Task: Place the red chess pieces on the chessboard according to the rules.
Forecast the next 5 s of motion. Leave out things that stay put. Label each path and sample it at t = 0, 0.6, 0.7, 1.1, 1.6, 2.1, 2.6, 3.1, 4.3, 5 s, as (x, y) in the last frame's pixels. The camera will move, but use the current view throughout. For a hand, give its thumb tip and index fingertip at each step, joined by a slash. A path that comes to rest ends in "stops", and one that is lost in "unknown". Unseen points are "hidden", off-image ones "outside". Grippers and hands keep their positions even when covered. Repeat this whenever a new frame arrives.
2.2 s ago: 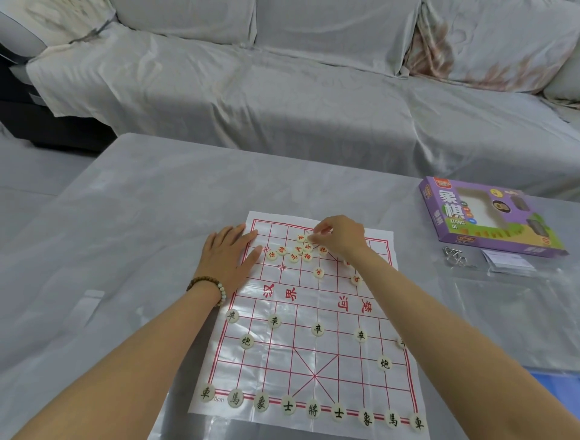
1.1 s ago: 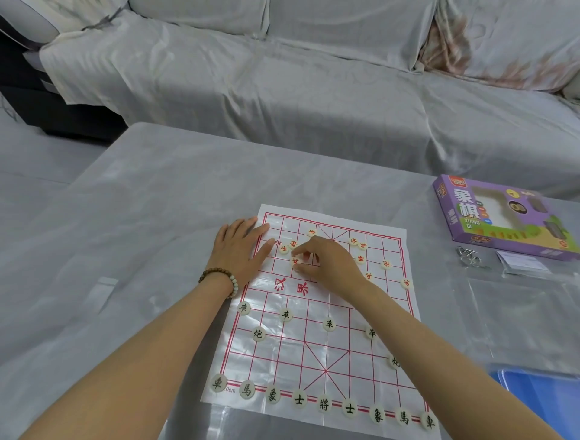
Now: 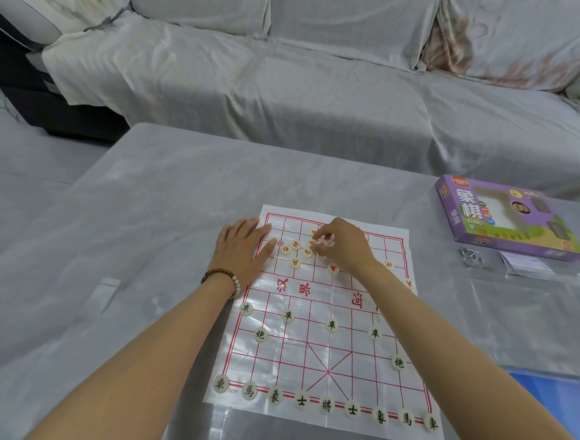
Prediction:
red soldier chess piece: (313, 244) (277, 247) (268, 250) (264, 254) stops
left hand: (273, 240)/(267, 222) (253, 227)/(256, 219) (248, 238)/(246, 223) (239, 241)/(234, 224) (239, 240)/(234, 225) (252, 250)/(248, 226) (266, 256)/(274, 235) (292, 221)/(290, 210) (295, 223)/(292, 232) (302, 256)/(297, 241)
right hand: (309, 243)/(314, 235) (271, 246)/(273, 238) (265, 250)/(264, 240) (255, 256)/(266, 243) (256, 254)/(260, 244) (308, 230)/(311, 225) (308, 240)/(311, 231) (324, 221)/(326, 216) (332, 225)/(334, 221) (332, 245)/(335, 235)

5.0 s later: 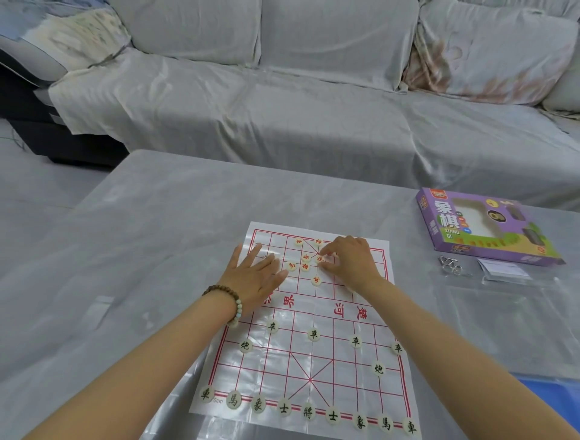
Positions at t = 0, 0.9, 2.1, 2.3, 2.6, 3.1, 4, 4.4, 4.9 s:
red cannon chess piece: (320, 259) (265, 257) (265, 258) (265, 258) hidden hidden hidden hidden hidden
left hand: (284, 269)/(282, 256) (226, 256)/(230, 237) (227, 260)/(229, 237) (240, 257)/(237, 235) (287, 258)/(291, 244) (273, 240)/(277, 248) (312, 238)/(310, 233) (321, 241)/(318, 233) (322, 237)/(316, 231)
right hand: (315, 258)/(319, 248) (260, 254)/(259, 243) (281, 242)/(283, 233) (321, 246)/(323, 240) (320, 262)/(322, 255) (283, 249)/(295, 246) (330, 242)/(332, 232) (331, 242)/(335, 237) (333, 239)/(337, 233)

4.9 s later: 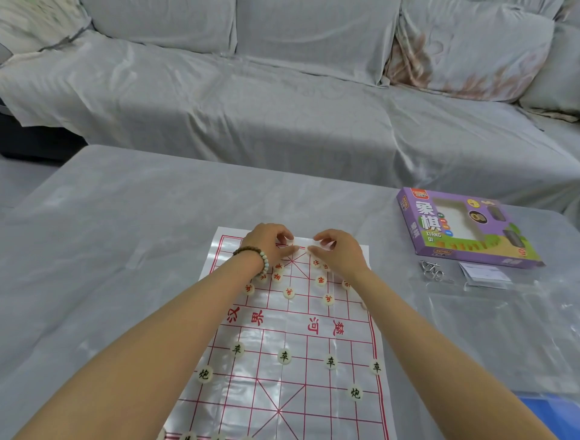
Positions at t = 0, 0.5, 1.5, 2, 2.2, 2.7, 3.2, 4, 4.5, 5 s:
red elephant chess piece: (277, 277) (277, 277) (277, 277) (277, 277) (277, 277) (282, 271) (333, 250) (329, 251) stops
left hand: (296, 243)/(291, 236) (278, 243)/(277, 252) (250, 242)/(254, 233) (251, 244)/(253, 233) (257, 259)/(250, 262) (264, 265)/(262, 253) (296, 251)/(293, 233) (313, 249)/(311, 239) (315, 251)/(311, 241) (308, 257)/(305, 241)
right hand: (309, 245)/(313, 238) (306, 256)/(315, 251) (272, 242)/(276, 235) (273, 242)/(277, 231) (276, 265)/(286, 257) (280, 267)/(286, 260) (332, 252)/(329, 246) (324, 252)/(327, 245) (326, 252)/(326, 245) (326, 269)/(321, 260)

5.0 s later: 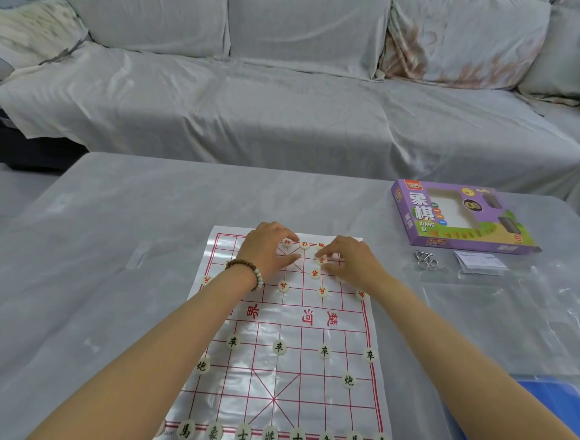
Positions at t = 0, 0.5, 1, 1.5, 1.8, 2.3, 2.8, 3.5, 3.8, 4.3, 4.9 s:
red horse chess piece: (322, 259) (342, 251) (340, 248) (339, 248) (339, 248) hidden hidden (320, 246) stops
red chariot chess piece: (315, 273) (315, 273) (315, 273) (315, 273) (315, 273) (315, 273) (316, 271) (335, 247) stops
red elephant chess piece: (256, 259) (256, 259) (256, 259) (256, 259) (256, 259) (256, 259) (256, 259) (253, 238) stops
left hand: (301, 250)/(298, 235) (319, 248)/(315, 231) (326, 247)/(323, 237) (313, 250)/(308, 235) (308, 247)/(305, 236) (280, 238)/(276, 231) (225, 244)/(233, 233) (221, 242)/(226, 226) stops
right hand: (320, 263)/(315, 254) (338, 254)/(339, 242) (338, 251)/(339, 242) (338, 249)/(340, 239) (339, 249)/(340, 240) (311, 267)/(313, 255) (312, 273)/(307, 266) (243, 238)/(255, 233) (249, 239)/(253, 227) (250, 240)/(251, 230) (248, 257)/(245, 246)

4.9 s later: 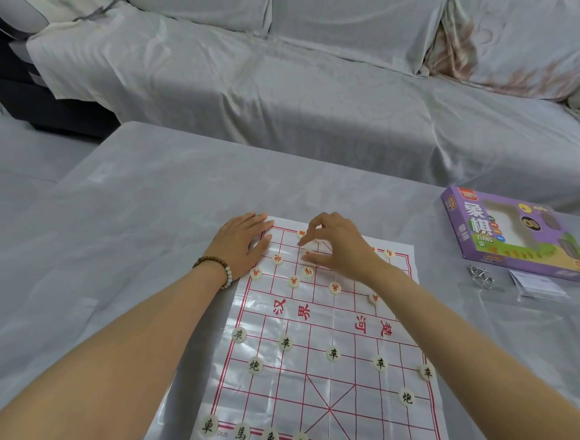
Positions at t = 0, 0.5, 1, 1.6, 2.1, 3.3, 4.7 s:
red horse chess piece: (308, 271) (300, 244) (283, 233) (283, 231) (286, 229) hidden (283, 229)
left hand: (270, 234)/(271, 217) (265, 229)/(265, 214) (261, 228)/(265, 213) (262, 229)/(264, 212) (262, 229)/(264, 212) (249, 220)/(249, 204) (256, 223)/(244, 204)
right hand: (300, 254)/(296, 242) (296, 244)/(298, 235) (274, 234)/(278, 220) (277, 227)/(284, 222) (283, 225)/(287, 219) (259, 220)/(267, 214) (305, 230)/(309, 222)

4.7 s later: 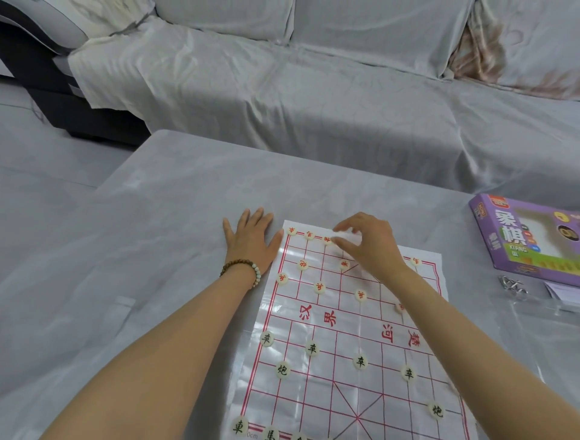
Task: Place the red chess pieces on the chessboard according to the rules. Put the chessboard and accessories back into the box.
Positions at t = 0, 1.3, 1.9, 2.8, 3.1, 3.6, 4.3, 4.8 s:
paper chessboard sheet: (359, 327) (359, 327) (359, 327) (360, 330) (350, 321) (315, 277) (324, 273) (344, 273)
red chariot chess piece: (416, 261) (463, 269) (477, 273) outside stops
left hand: (282, 228)/(270, 209) (409, 267)/(409, 243) (407, 265)/(407, 242) (369, 372)/(346, 302) (353, 355)/(334, 293) (304, 284)/(301, 259) (319, 283)/(312, 256) (344, 286)/(330, 256)
right hand: (331, 236)/(334, 228) (433, 269)/(429, 259) (430, 264)/(431, 256) (402, 389)/(372, 318) (385, 374)/(361, 307) (326, 300)/(328, 270) (343, 302)/(339, 267) (364, 296)/(362, 269)

